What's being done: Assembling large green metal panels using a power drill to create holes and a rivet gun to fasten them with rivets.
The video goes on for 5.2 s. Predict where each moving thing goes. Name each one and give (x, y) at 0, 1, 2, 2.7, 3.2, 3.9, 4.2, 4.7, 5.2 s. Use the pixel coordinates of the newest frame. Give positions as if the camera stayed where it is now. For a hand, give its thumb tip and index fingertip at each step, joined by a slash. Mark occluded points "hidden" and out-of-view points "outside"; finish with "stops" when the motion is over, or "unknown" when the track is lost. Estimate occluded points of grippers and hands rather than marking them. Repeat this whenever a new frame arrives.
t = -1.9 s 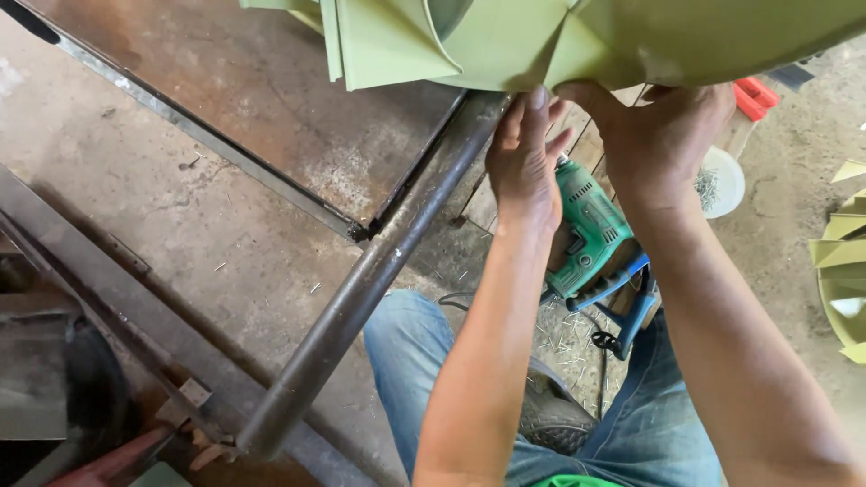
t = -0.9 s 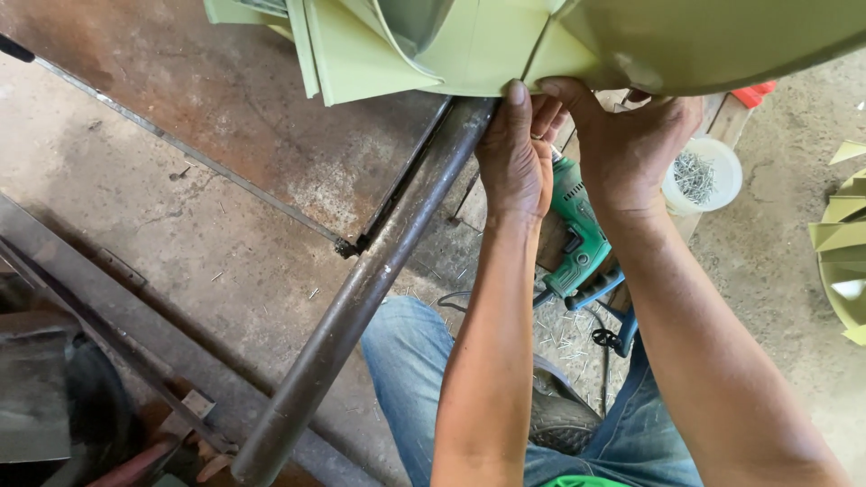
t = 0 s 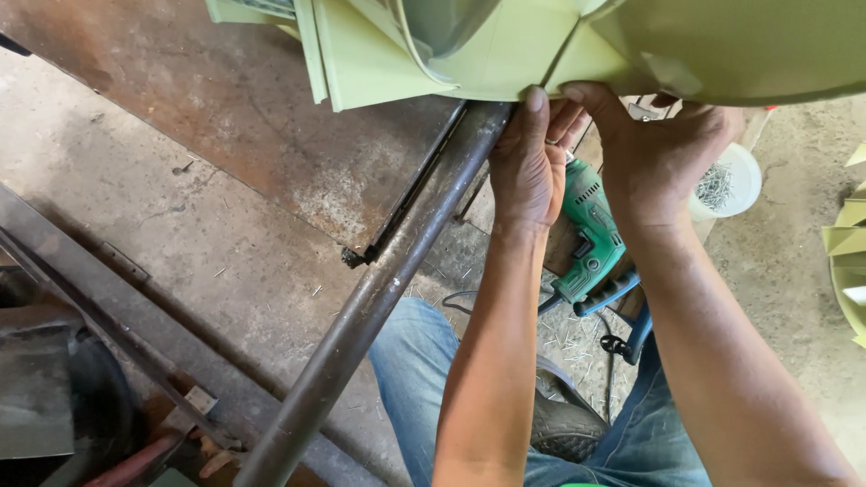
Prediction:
green power drill: (591, 233) (591, 233) (583, 234) (655, 324) (646, 294) (618, 288) (617, 280) (600, 278) (573, 300)
large green metal panel assembly: (555, 46) (518, 48) (414, 12) (408, 34) (413, 28) (425, 29) (416, 30) outside outside
left hand: (536, 103)/(552, 88) (536, 89)/(557, 104) (500, 107)/(507, 91) (522, 102)/(529, 100) (530, 97)/(537, 88) (518, 122)/(532, 95) (506, 122)/(524, 88) (486, 97)/(491, 80) (478, 103)/(489, 92)
right hand: (577, 90)/(654, 56) (553, 101)/(619, 66) (564, 248)/(575, 236) (619, 391)/(712, 324) (600, 353)/(693, 293) (575, 346)/(660, 283) (574, 341)/(661, 275) (549, 351)/(648, 268) (529, 401)/(628, 301)

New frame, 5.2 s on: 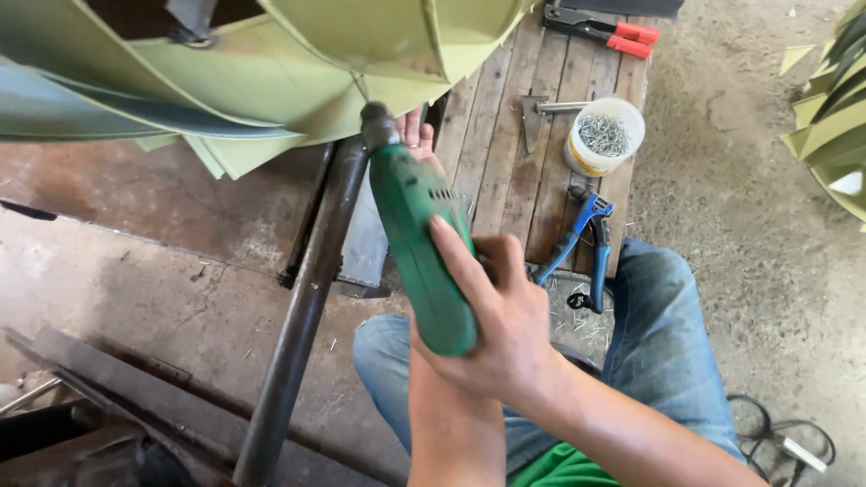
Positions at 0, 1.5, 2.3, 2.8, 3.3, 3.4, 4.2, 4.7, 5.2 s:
green power drill: (419, 237) (541, 189) stops
blue rivet gun: (585, 241) (601, 236) (421, 126) (408, 119) (445, 147) (454, 142) (438, 140) (441, 142) (446, 135)
large green metal panel assembly: (257, 70) (281, 55) (279, 79) (267, 77) stops
left hand: (373, 124)/(388, 112) (373, 122)/(365, 104) (399, 114)/(412, 103) (379, 143)/(402, 129) (432, 108)/(431, 121) (437, 105)/(440, 118) (424, 101)/(428, 107) (423, 96)/(426, 102) (427, 93)/(429, 100)
right hand: (422, 326)/(443, 221) (585, 240)/(597, 225) (427, 147)/(442, 116) (409, 152)/(437, 112) (475, 206)/(496, 115) (476, 199)/(508, 109) (455, 181)/(465, 141) (451, 182)/(464, 149) (456, 182)/(474, 124)

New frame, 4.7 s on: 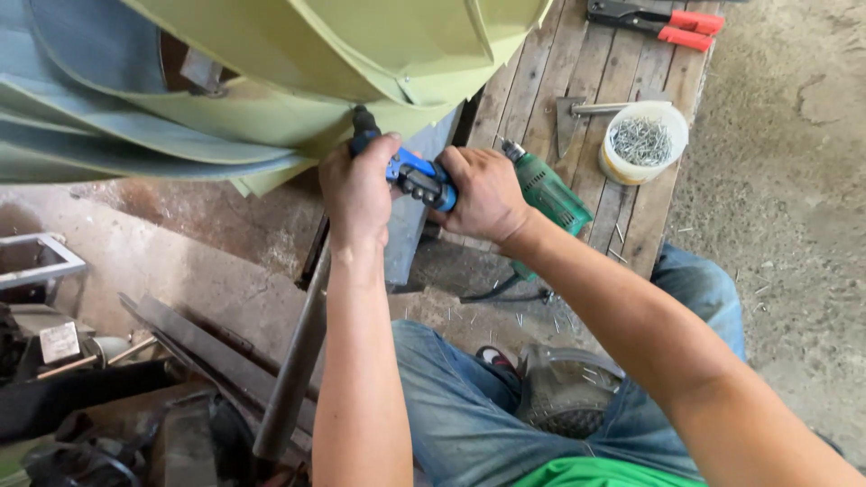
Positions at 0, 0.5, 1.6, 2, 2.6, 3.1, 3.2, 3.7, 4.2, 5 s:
blue rivet gun: (413, 172) (415, 166) (532, 331) (540, 298) (542, 307) (549, 306) (550, 309) (553, 302) (590, 276) (586, 283)
large green metal panel assembly: (250, 84) (250, 84) (250, 84) (250, 84) (250, 84) (250, 84) (250, 84) (250, 84) (250, 84) (350, 33)
small silver rivet: hidden hidden hidden (595, 267) (570, 301) (577, 303) (576, 304) (576, 265) (578, 209) hidden
left hand: (387, 131)/(394, 134) (387, 129)/(396, 133) (545, 346)/(514, 343) (546, 323)/(515, 322) (534, 344)/(505, 332) (535, 349)/(512, 323) (536, 347)/(517, 321) (562, 344)/(540, 315) (554, 324)/(539, 304) (82, 239)/(119, 206)
right hand: (432, 207)/(447, 175) (435, 209)/(452, 152) (614, 167)/(605, 168) (615, 261)/(609, 252) (582, 311)/(590, 306) (583, 311)/(583, 308) (589, 317)/(592, 315) (535, 352)/(529, 313) (578, 322)/(583, 295) (526, 54)/(475, 72)

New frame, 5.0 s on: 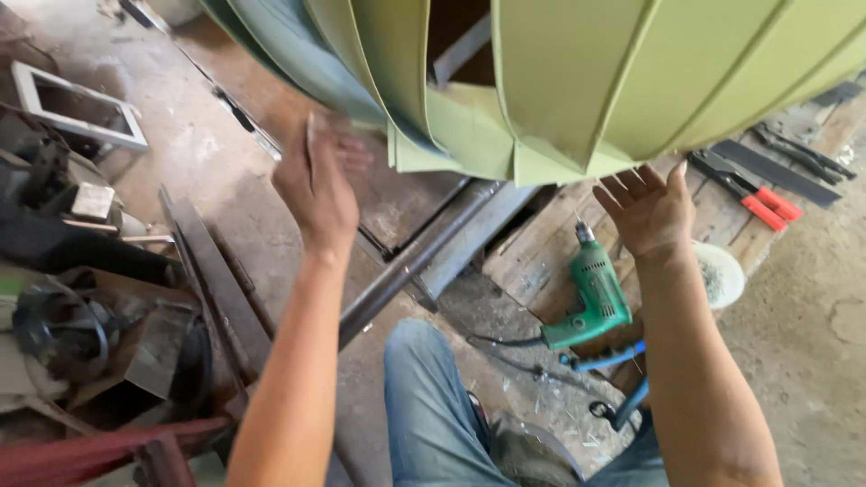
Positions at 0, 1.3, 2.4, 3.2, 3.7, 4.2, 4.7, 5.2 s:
large green metal panel assembly: (541, 81) (503, 111) (456, 125) (429, 130) (420, 122) (412, 137) (417, 148) (406, 167)
left hand: (318, 126)/(345, 117) (402, 109)/(377, 78) (469, 152)/(480, 135) (509, 255)/(489, 238) (466, 285)/(458, 292) (532, 209)/(529, 203) (535, 208)/(519, 185) (526, 228)/(520, 203)
right hand: (685, 160)/(629, 155) (629, 161)/(603, 151) (669, 185)/(634, 193) (542, 246)/(537, 209) (575, 221)/(600, 187) (552, 211)/(596, 180) (557, 213)/(600, 185) (552, 223)/(578, 191)

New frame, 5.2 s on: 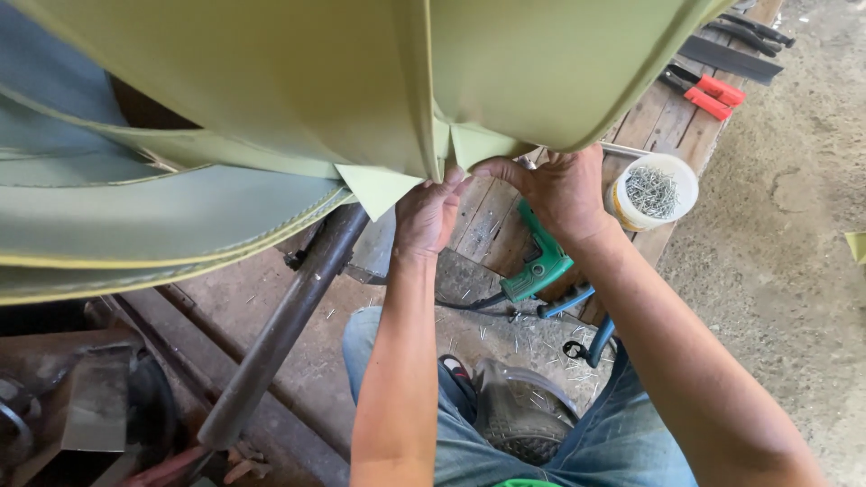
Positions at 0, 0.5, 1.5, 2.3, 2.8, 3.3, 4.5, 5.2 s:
green power drill: (541, 257) (541, 257) (541, 257) (550, 232) (599, 272) (581, 301) (546, 305) (586, 354)
large green metal panel assembly: (311, 122) (317, 124) (315, 110) (312, 97) (296, 81) (322, 86) (312, 103) (313, 94)
left hand: (455, 174)/(444, 145) (458, 162)/(452, 139) (468, 154)/(418, 125) (466, 150)/(449, 142) (453, 147)/(455, 158) (473, 138)/(460, 131) (459, 155)/(466, 147) (462, 140)/(450, 130)
right hand: (475, 170)/(498, 124) (476, 148)/(523, 105) (470, 149)/(507, 119) (540, 244)/(567, 256) (619, 295)/(591, 264) (560, 353)/(621, 291) (514, 347)/(577, 298) (554, 379)/(605, 329)

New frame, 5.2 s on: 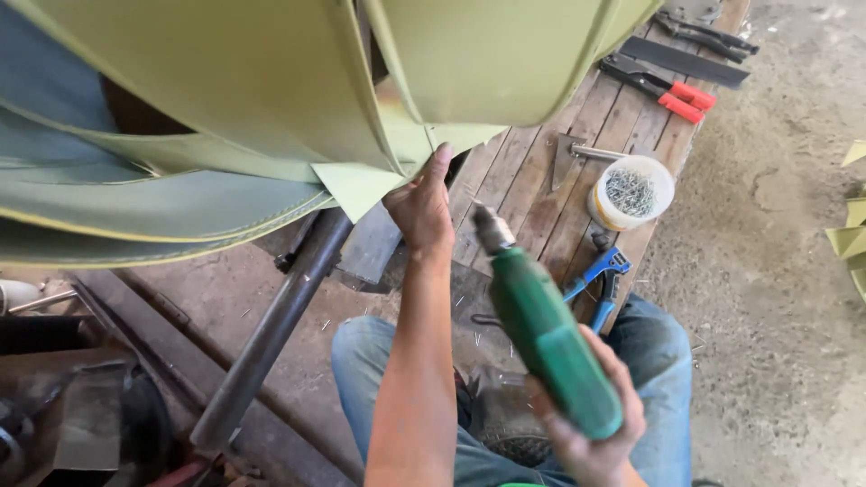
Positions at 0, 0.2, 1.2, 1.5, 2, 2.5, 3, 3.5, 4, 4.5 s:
green power drill: (548, 331) (560, 258) (553, 229) stops
blue rivet gun: (602, 277) (602, 277) (599, 258) (509, 177) (461, 163) (431, 168) (394, 193) (371, 170) (400, 170) (394, 176)
large green metal panel assembly: (291, 108) (287, 116) (285, 105) (289, 83) (281, 82) (281, 87) (236, 88) stops
left hand: (438, 145)/(426, 137) (437, 151)/(437, 158) (442, 135)/(427, 128) (451, 141)/(439, 135) (451, 138)/(449, 173) (447, 147)/(441, 140) (472, 163)/(469, 154) (488, 153)/(462, 159) stops
right hand: (533, 367)/(580, 315) (568, 266)/(558, 255) (571, 248)/(606, 235) (477, 184)/(539, 151) (467, 178)/(530, 148) (458, 179)/(505, 151) (462, 216)/(478, 155) (453, 255)/(463, 201) (446, 233)/(454, 203) (451, 240)/(458, 196)

